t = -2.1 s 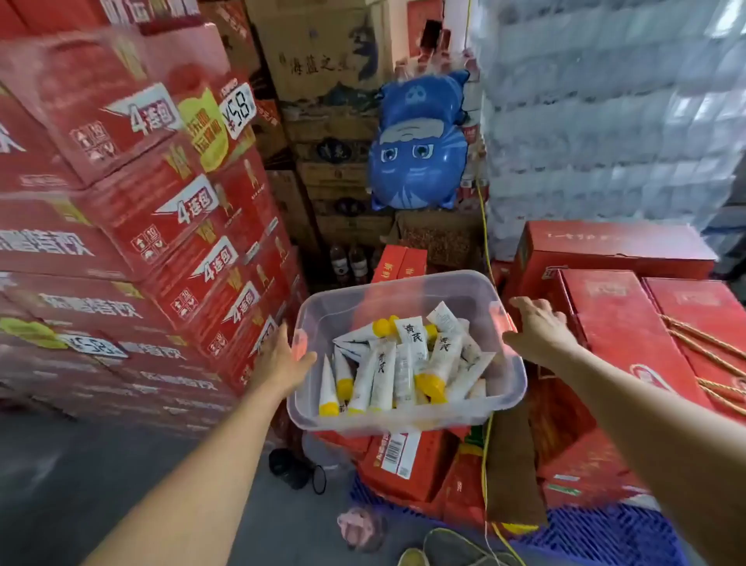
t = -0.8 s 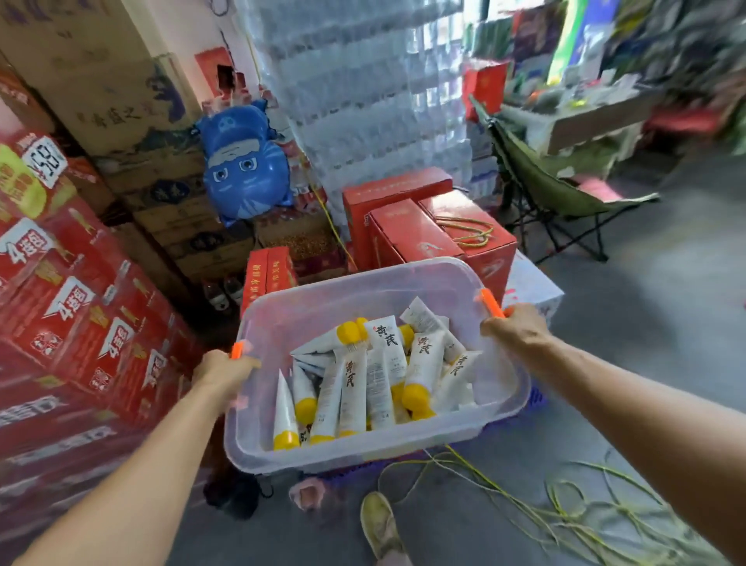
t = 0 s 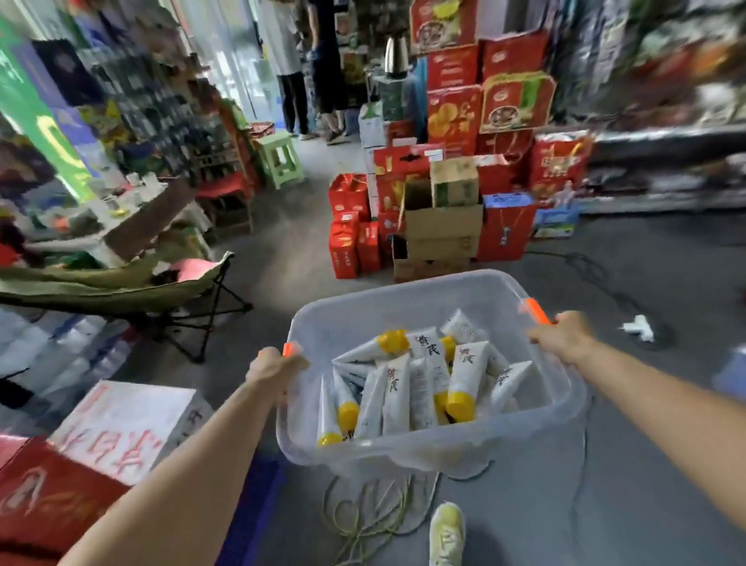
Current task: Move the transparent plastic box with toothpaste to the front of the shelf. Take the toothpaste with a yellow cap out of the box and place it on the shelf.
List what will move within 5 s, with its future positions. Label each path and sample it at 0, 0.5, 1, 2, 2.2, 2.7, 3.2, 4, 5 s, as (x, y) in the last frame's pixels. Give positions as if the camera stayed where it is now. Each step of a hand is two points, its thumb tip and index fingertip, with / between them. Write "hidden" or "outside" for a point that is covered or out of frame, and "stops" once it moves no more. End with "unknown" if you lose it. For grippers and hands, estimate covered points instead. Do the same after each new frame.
transparent plastic box with orange latches: (427, 373) (562, 261) (658, 194) outside outside outside outside outside outside
white toothpaste tube with yellow cap: (465, 379) (465, 379) (465, 379) (465, 379) (465, 379) (465, 379) (465, 379) outside outside
white toothpaste tube with yellow cap: (371, 404) (371, 404) (371, 404) (371, 404) (371, 404) (371, 404) (371, 404) outside outside
left hand: (303, 359)/(290, 370) (476, 224)/(464, 229) (582, 169)/(569, 172) (698, 92)/(686, 97) (721, 98)/(709, 103) outside/(736, 110) (741, 127)/(739, 131) outside outside
right hand: (532, 341)/(544, 341) (672, 253)/(683, 261) outside outside outside outside outside outside outside

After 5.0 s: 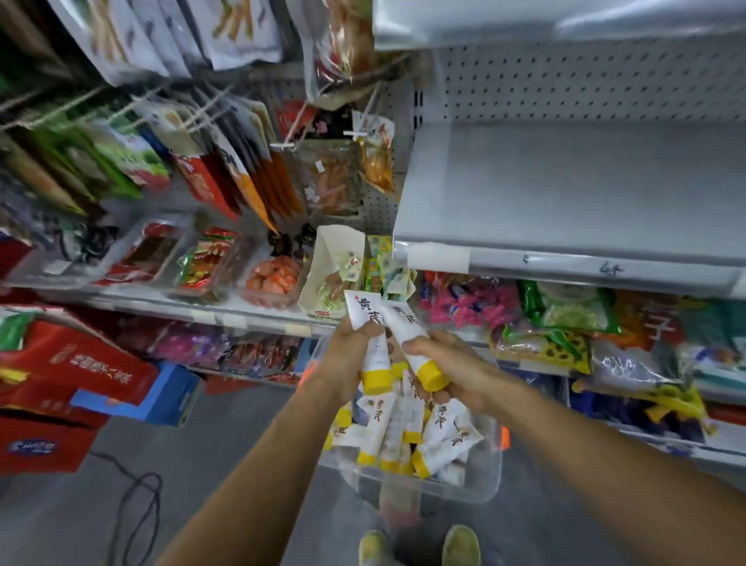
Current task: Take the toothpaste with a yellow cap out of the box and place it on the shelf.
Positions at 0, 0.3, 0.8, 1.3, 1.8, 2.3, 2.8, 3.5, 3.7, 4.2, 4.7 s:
white toothpaste tube with yellow cap: (413, 343) (398, 271) outside outside outside outside stops
white toothpaste tube with yellow cap: (371, 341) (353, 261) outside outside outside outside outside outside stops
left hand: (381, 331)/(383, 318) (369, 252)/(369, 227) outside outside outside outside outside (323, 7)/outside (338, 170)/(336, 155) (373, 389)/(363, 382) (391, 432)/(373, 416)
right hand: (401, 347)/(407, 347) (386, 284)/(387, 281) outside outside outside outside outside outside (404, 147)/(402, 123) (426, 388)/(432, 384) (399, 420)/(418, 406)

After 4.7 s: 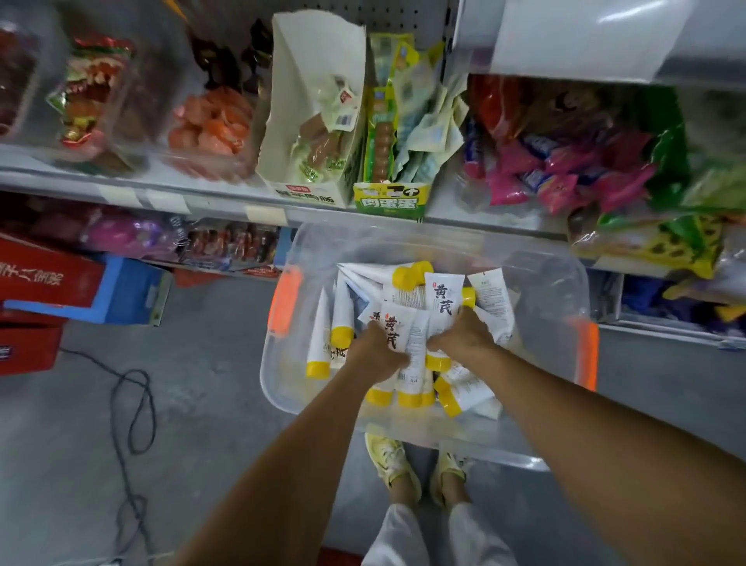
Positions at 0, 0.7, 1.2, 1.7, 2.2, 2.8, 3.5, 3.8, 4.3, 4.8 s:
white toothpaste tube with yellow cap: (442, 315) (476, 296) hidden hidden hidden hidden hidden hidden hidden hidden
white toothpaste tube with yellow cap: (390, 348) (371, 297) hidden hidden hidden hidden hidden hidden hidden hidden
left hand: (410, 360)/(384, 336) (388, 272)/(364, 262) unknown
right hand: (422, 345)/(445, 322) (467, 299)/(466, 292) unknown

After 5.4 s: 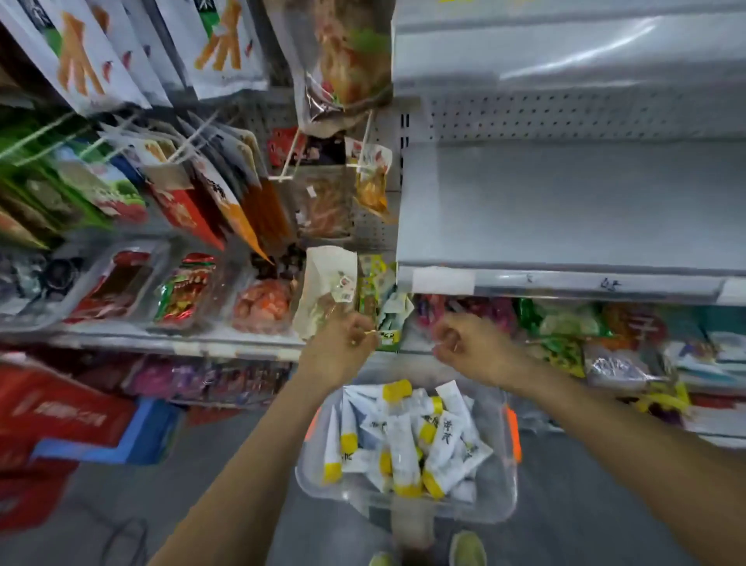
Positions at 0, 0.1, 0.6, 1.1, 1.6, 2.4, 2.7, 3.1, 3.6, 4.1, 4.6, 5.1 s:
white toothpaste tube with yellow cap: (444, 440) (444, 440) (444, 432) (431, 433) (378, 374) outside outside outside outside outside hidden hidden
white toothpaste tube with yellow cap: (403, 453) (403, 453) (403, 451) (388, 447) (344, 383) outside outside outside outside outside outside outside
left hand: (377, 336)/(373, 334) (375, 375)/(369, 375) (420, 449)/(386, 439) (394, 425)/(392, 433) (373, 359)/(364, 353) outside outside outside outside outside outside outside
right hand: (435, 350)/(434, 342) (431, 385)/(434, 382) (451, 473)/(428, 452) (438, 453)/(424, 431) (413, 379)/(403, 359) outside outside outside outside outside outside outside

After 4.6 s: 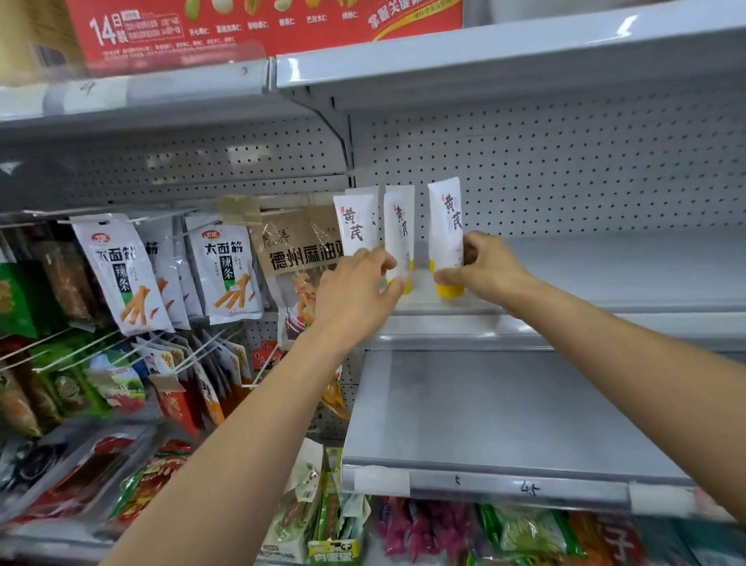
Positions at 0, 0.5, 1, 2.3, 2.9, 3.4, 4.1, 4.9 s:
white toothpaste tube with yellow cap: hidden hidden hidden outside outside outside (458, 428) (501, 235)
white toothpaste tube with yellow cap: hidden hidden hidden outside outside outside (403, 460) (446, 283)
left hand: (403, 273)/(393, 261) (407, 283)/(398, 274) (404, 279)/(395, 271) outside outside outside (406, 397)/(409, 398) (442, 252)/(432, 256)
right hand: (433, 278)/(445, 257) (430, 274)/(439, 254) (447, 279)/(462, 260) outside outside outside (434, 452)/(453, 407) (487, 261)/(503, 231)

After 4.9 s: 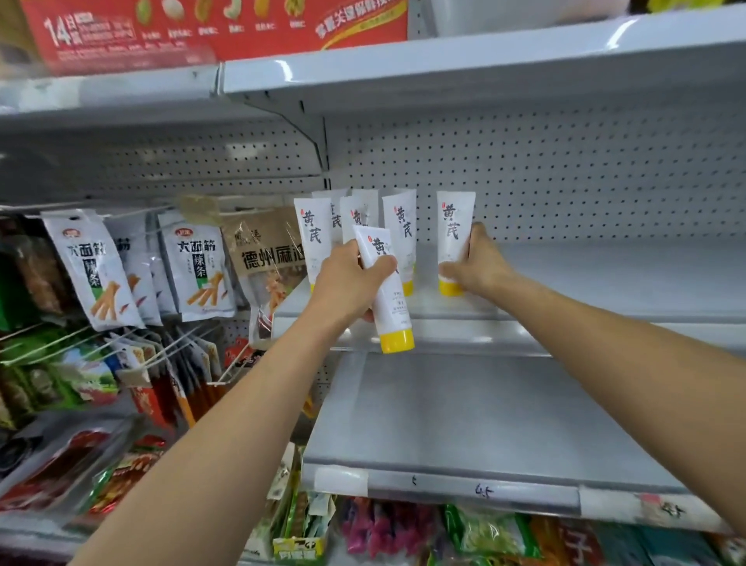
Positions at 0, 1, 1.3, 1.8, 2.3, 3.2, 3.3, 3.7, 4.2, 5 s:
white toothpaste tube with yellow cap: (453, 242) (447, 228) (447, 228) hidden hidden hidden hidden hidden hidden hidden
white toothpaste tube with yellow cap: (386, 288) (390, 285) (396, 284) (451, 248) (449, 245) (409, 316) stops
left hand: (389, 257)/(383, 261) (392, 253)/(389, 253) (399, 251)/(395, 250) (397, 287)/(395, 280) (399, 297)/(394, 287) (324, 461)/(323, 445) (305, 522)/(305, 511) outside outside outside
right hand: (443, 266)/(461, 238) (432, 264)/(439, 250) (390, 321)/(387, 301) (432, 281)/(449, 261) (434, 277)/(449, 256) (375, 436)/(374, 413) (357, 496)/(355, 474) outside outside outside

